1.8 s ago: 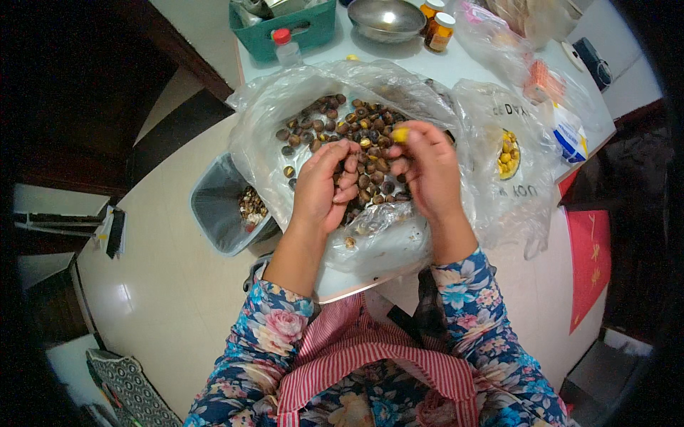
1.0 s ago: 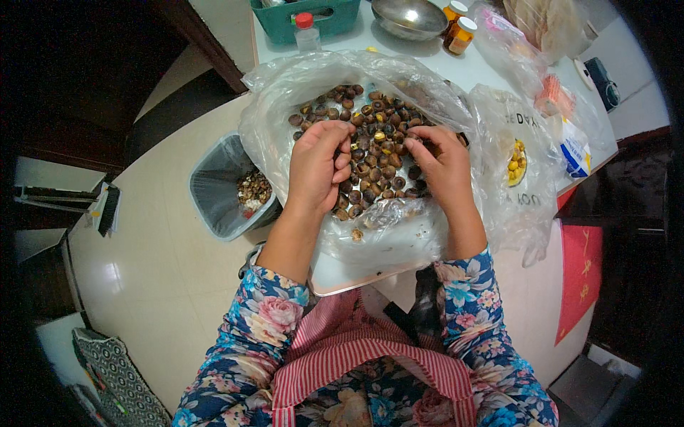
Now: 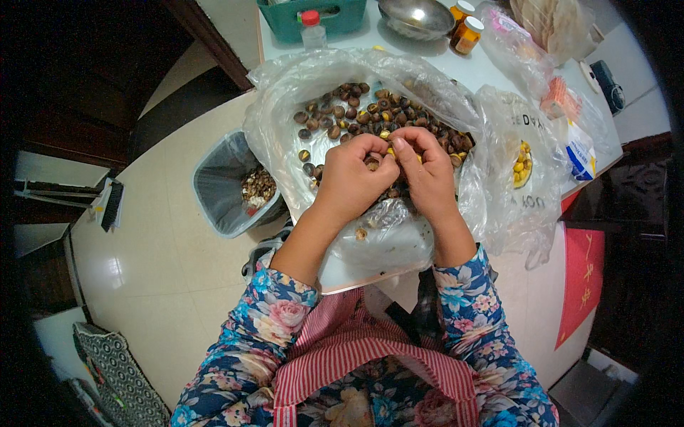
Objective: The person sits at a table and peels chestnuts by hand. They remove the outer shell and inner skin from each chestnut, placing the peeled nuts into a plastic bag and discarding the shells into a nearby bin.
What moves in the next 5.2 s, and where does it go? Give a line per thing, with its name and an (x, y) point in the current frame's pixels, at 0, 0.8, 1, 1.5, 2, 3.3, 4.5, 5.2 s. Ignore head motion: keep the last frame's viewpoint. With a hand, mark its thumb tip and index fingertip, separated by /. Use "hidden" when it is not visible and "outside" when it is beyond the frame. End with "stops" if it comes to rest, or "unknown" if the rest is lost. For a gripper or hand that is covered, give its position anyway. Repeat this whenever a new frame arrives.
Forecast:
chestnut with crumbly yellow kernel: (392, 153) (400, 147) (403, 147) (394, 142) (391, 141) (374, 131) (413, 129) (398, 140)
handful of brown chestnut shells: (372, 161) (358, 163) (359, 161) hidden hidden (360, 162) hidden (357, 151)
left hand: (391, 156)/(387, 150) (366, 143)/(377, 141) (370, 138)/(380, 140) (382, 143)/(385, 142) (382, 147)/(381, 146) (362, 124)/(377, 130) (383, 141)/(385, 137) (389, 150)/(381, 133)
right hand: (398, 142)/(397, 137) (412, 132)/(393, 131) (414, 130)/(394, 129) (394, 146)/(387, 135) (390, 147)/(388, 135) (393, 150)/(390, 130) (426, 129)/(412, 125) (411, 135)/(398, 135)

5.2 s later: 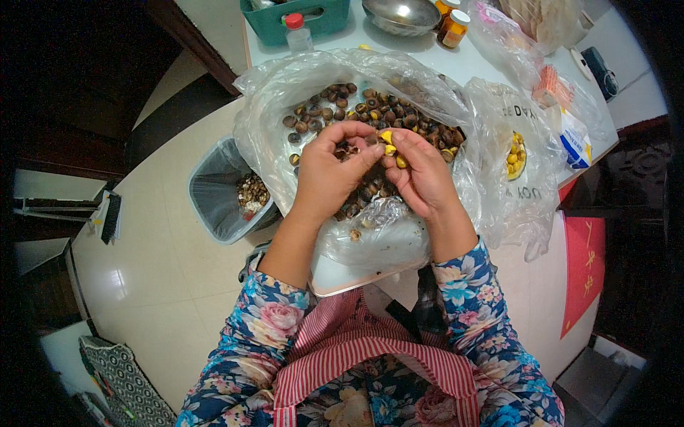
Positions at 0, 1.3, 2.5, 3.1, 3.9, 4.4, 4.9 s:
handful of brown chestnut shells: (346, 152) (308, 140) (331, 137) (349, 142) (348, 144) hidden hidden
left hand: (379, 149)/(370, 133) (305, 115)/(315, 117) (355, 125)/(356, 131) (372, 142)/(367, 135) (368, 141)/(364, 139) (361, 148)/(359, 149) (357, 131)/(359, 120)
right hand: (400, 133)/(388, 133) (361, 130)/(362, 114) (368, 137)/(369, 117) (380, 136)/(374, 123) (372, 138)/(373, 129) (368, 142)/(368, 133) (437, 129)/(435, 124)

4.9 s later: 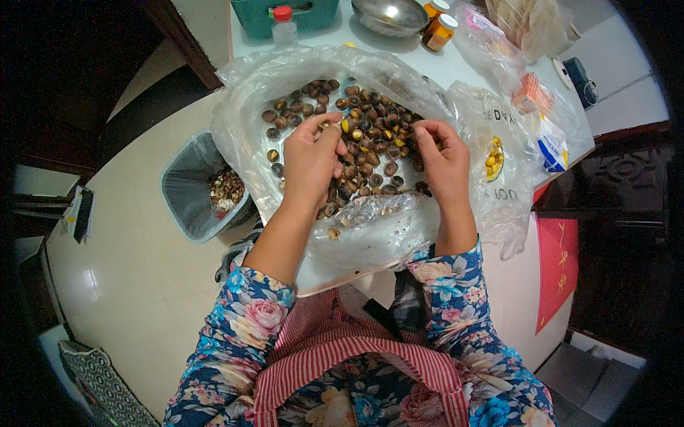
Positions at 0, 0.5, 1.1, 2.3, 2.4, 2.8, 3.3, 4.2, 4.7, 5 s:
peeled yellow chestnut: hidden hidden (422, 154) hidden hidden (404, 153) (406, 156) hidden hidden hidden
small yellow chestnut: hidden (403, 136) (388, 142) (370, 137) (369, 135) (371, 137) (372, 155) (379, 141) (377, 139) (375, 136)
handful of brown chestnut shells: hidden hidden hidden hidden hidden hidden hidden (352, 162) (341, 144) (338, 141)
left hand: (338, 128)/(340, 117) (333, 119)/(341, 125) (372, 133)/(376, 151) (362, 129)/(366, 150) (361, 128)/(365, 148) (357, 122)/(367, 144) (363, 149)/(367, 155) (353, 154)/(369, 149) (368, 140)/(368, 135) (369, 138)/(363, 137)
right hand: (419, 129)/(416, 124) (408, 145)/(412, 129) (397, 145)/(395, 133) (375, 138)/(367, 129) (375, 137)/(365, 130) (377, 142)/(370, 131) (380, 158)/(373, 140) (389, 138)/(372, 127) (389, 135)/(378, 127) (382, 137)/(378, 132)

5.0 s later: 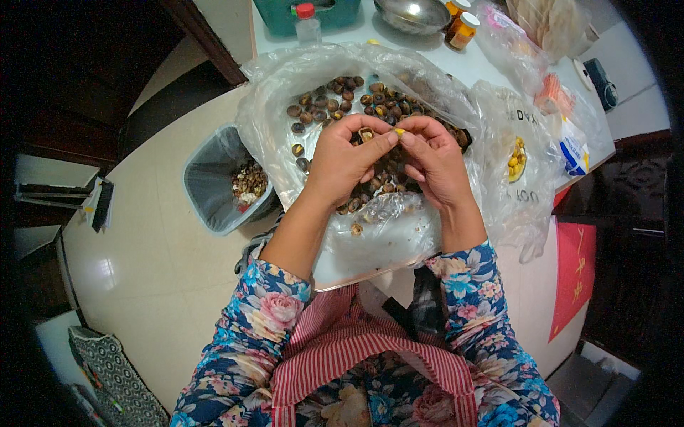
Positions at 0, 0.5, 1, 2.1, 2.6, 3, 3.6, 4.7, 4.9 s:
peeled yellow chestnut: hidden (425, 153) (421, 153) (456, 141) (538, 154) hidden hidden hidden hidden
small yellow chestnut: (400, 132) (393, 137) (390, 134) (457, 123) hidden hidden hidden hidden hidden
handful of brown chestnut shells: (363, 137) (363, 139) (360, 137) (348, 144) (350, 145) (338, 146) (195, 197) hidden hidden
left hand: (394, 134)/(388, 133) (389, 140)/(383, 136) (386, 137)/(380, 133) (352, 118)/(353, 119) (352, 121)/(356, 121) (341, 122)/(346, 121) (182, 180)/(192, 175) (355, 181)/(354, 170) (361, 191)/(358, 175)
right hand: (407, 134)/(403, 129) (398, 141)/(397, 131) (396, 137)/(396, 129) (474, 126)/(466, 111) (570, 158)/(561, 138) (568, 167)/(560, 153) (531, 201)/(524, 192) (422, 205)/(409, 194) (417, 220)/(409, 216)

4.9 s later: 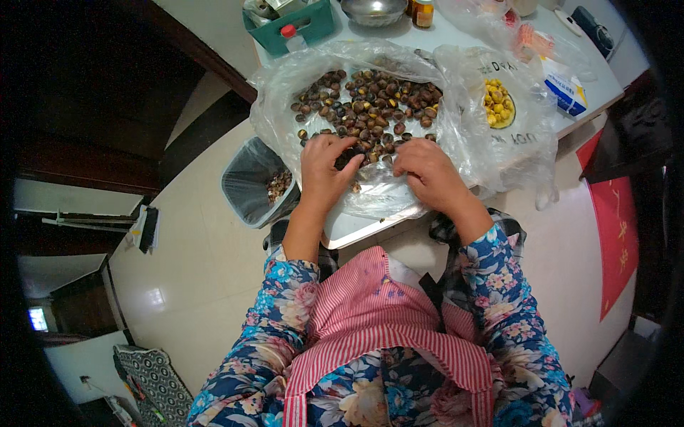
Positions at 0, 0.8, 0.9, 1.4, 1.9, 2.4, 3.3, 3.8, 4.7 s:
chestnut with clinging brown skin: hidden (375, 154) (375, 151) (371, 141) (379, 151) (369, 137) (372, 136) (365, 142) (365, 144)
left hand: (358, 158)/(351, 144) (378, 162)/(368, 155) (378, 160)/(367, 154) (370, 147)/(363, 143) (380, 157)/(373, 144) (361, 141)/(361, 131) (368, 141)/(368, 131) (362, 147)/(364, 139) (362, 147)/(363, 142)
right hand: (412, 175)/(402, 171) (378, 147)/(378, 147) (379, 145)/(378, 144) (379, 137)/(377, 136) (383, 140)/(382, 139) (384, 130)/(380, 126) (379, 141)/(378, 132) (372, 147)/(374, 136) (371, 147)/(373, 139)

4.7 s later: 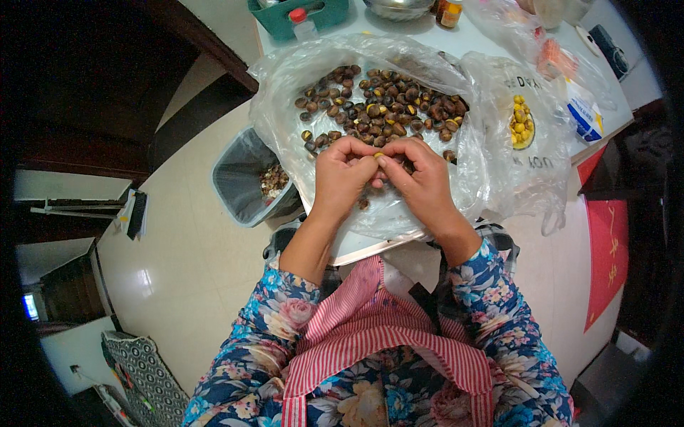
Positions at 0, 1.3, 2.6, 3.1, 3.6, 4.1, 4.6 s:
chestnut with clinging brown skin: (378, 156) (378, 156) (384, 152) (383, 155) (384, 155) (425, 145) hidden
left hand: (374, 159)/(376, 153) (375, 160)/(371, 156) (378, 150)/(379, 154) (383, 156)/(377, 157) (375, 152)/(377, 153) (363, 144)/(373, 152) (402, 188)/(395, 179)
right hand: (385, 162)/(389, 152) (386, 165)/(381, 145) (385, 157)/(384, 148) (385, 159)/(384, 152) (385, 155)/(383, 148) (438, 125)/(419, 123) (469, 121)/(466, 119)

